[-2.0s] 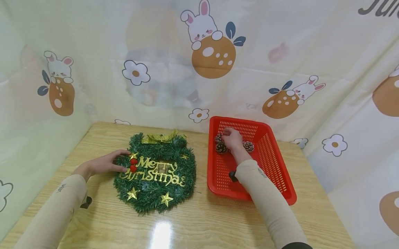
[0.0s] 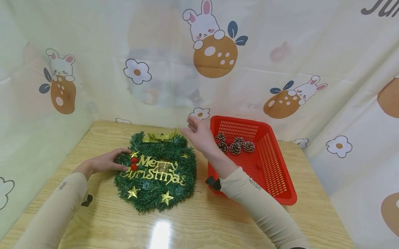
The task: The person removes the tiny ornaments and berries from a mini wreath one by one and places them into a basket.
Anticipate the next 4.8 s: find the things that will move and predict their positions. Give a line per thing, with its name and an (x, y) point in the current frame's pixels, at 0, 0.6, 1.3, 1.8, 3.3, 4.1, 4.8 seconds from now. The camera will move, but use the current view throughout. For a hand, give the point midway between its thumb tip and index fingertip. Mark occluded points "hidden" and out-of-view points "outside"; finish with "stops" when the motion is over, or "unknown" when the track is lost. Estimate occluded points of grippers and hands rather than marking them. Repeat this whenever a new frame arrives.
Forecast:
right hand: (192, 122) (171, 132) (155, 144) (148, 150) (144, 157) stops

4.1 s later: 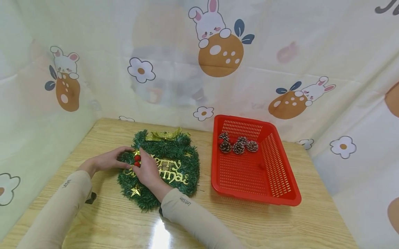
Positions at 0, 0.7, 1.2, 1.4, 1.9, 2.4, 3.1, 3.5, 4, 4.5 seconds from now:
small red berry: (137, 165) (138, 163) (142, 159) (146, 154) (153, 142) (166, 128) (187, 115) (204, 114) (216, 117) hidden
right hand: (145, 155) (146, 154) (150, 150) (153, 145) (160, 135) (173, 120) (194, 109) (210, 107) (222, 111) (232, 120)

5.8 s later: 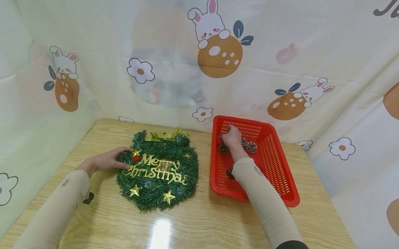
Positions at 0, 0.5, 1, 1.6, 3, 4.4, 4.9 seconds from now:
right hand: (232, 130) (232, 129) (227, 117) (205, 109) (153, 132) (145, 147) (143, 149)

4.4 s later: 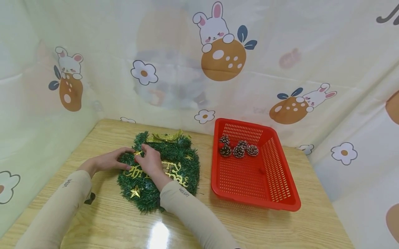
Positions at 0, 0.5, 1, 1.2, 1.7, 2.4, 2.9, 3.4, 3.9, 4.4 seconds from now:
small red berry: hidden hidden (138, 159) (138, 159) (137, 158) (139, 157) (145, 148) hidden hidden hidden
right hand: (147, 148) (145, 150) (144, 152) (144, 152) (143, 151) (146, 150) (151, 142) (162, 126) (174, 118) (188, 113)

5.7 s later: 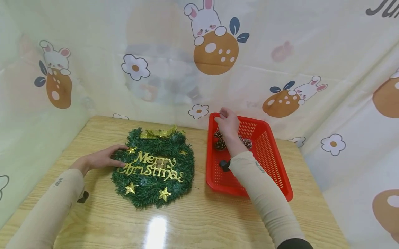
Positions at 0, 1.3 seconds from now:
right hand: (224, 113) (232, 127)

